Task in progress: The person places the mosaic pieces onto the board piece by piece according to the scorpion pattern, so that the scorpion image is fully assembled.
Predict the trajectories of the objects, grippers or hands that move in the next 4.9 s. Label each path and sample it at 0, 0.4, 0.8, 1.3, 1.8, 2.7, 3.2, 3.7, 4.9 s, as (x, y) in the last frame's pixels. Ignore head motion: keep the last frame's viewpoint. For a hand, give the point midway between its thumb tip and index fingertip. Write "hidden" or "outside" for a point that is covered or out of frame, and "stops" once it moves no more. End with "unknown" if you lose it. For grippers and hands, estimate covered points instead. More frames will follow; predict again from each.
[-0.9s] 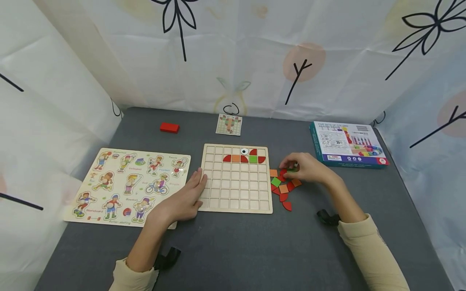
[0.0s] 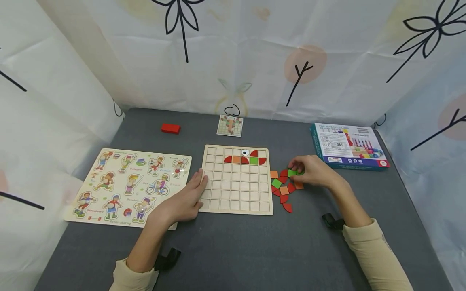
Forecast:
green square tile: (292, 173) (277, 166) (254, 160) (228, 159) (221, 159) stops
right hand: (289, 174) (275, 167) (251, 163) (225, 160) (216, 160) (224, 157) (254, 161) (280, 172) (280, 170)

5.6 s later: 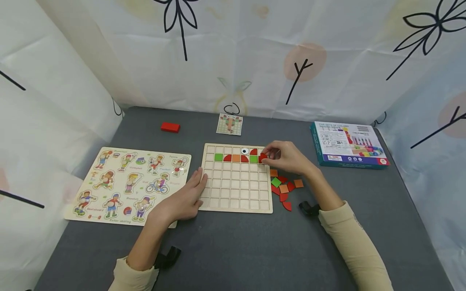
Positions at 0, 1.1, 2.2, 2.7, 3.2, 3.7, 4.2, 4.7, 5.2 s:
red quarter-circle tile: (264, 156) (222, 147) (219, 150) stops
red quarter-circle tile: (282, 179) (282, 179) (282, 179) (282, 179) (282, 179) (283, 176) (278, 170) (258, 164) (227, 160)
right hand: (262, 159) (218, 150) (244, 155) (273, 174) (282, 181) (283, 179) (278, 172) (257, 165) (227, 158)

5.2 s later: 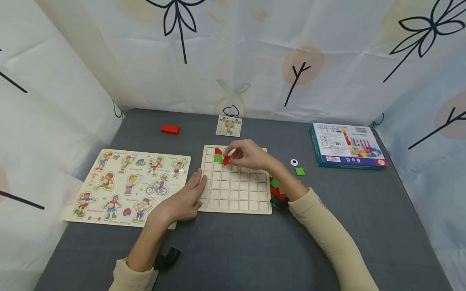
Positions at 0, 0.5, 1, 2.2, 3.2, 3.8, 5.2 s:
red quarter-circle tile: (226, 161) (211, 158) stops
green square tile: (275, 184) (275, 184) (275, 184) (275, 184) (275, 183) (275, 182) (228, 168)
right hand: (226, 159) (208, 155) (206, 159) (233, 160) (275, 184) (275, 183) (226, 168)

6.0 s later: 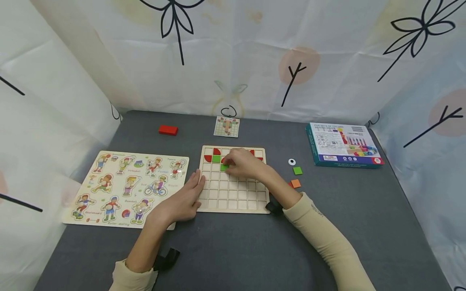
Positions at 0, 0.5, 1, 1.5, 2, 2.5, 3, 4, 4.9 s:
green square tile: (297, 171) (297, 171) (297, 171) (298, 172) (287, 169) (261, 167) (245, 169) stops
right hand: (224, 169) (243, 170) (284, 172) (297, 173) (287, 170) (260, 169) (243, 170) (252, 168) (286, 163)

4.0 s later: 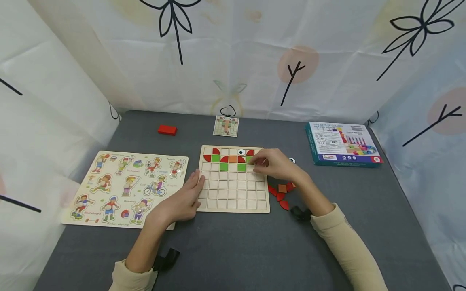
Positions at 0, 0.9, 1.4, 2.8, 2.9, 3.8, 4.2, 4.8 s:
round black-and-white eye tile: (292, 161) (292, 161) (290, 162) (267, 158) (261, 157) (226, 151) stops
right hand: (251, 167) (285, 162) (289, 164) (266, 161) (260, 160) (223, 153) stops

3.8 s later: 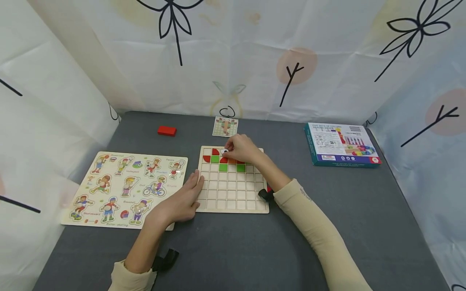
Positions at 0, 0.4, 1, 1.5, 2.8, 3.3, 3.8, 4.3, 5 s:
red quarter-circle tile: hidden hidden hidden hidden (289, 188) (288, 186) (277, 183) (256, 179) (243, 175)
right hand: (223, 153) (222, 151) (223, 151) (240, 154) (289, 190) (289, 188) (277, 184) (254, 180) (242, 176)

